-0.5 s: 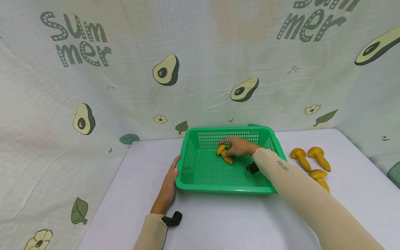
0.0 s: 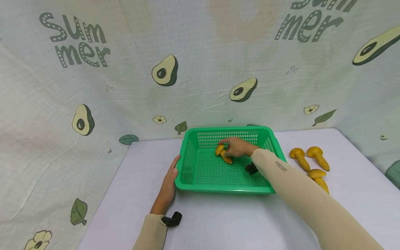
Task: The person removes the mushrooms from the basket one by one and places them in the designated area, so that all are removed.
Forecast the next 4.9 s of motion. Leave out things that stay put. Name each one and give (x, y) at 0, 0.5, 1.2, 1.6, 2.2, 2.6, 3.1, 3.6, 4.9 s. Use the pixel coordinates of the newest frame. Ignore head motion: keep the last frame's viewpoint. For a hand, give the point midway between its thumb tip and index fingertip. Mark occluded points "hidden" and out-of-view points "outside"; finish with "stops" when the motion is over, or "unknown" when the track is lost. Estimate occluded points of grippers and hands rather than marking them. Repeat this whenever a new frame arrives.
yellow toy mushroom: (223, 153) (222, 149) (220, 145) (221, 140) (223, 135) (230, 134) (245, 129) (255, 134) (285, 147)
right hand: (222, 151) (221, 146) (220, 142) (222, 137) (225, 131) (230, 129) (247, 123) (259, 127) (291, 141)

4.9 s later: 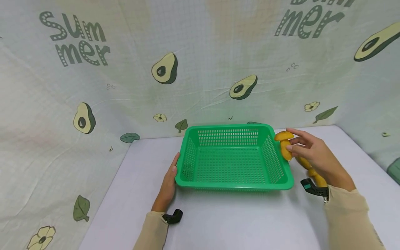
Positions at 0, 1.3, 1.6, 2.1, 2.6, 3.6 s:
yellow toy mushroom: (285, 144) (332, 163) (338, 167) (340, 173) (339, 177) hidden
right hand: (291, 138) (343, 156) (349, 160) (352, 168) (350, 172) unknown

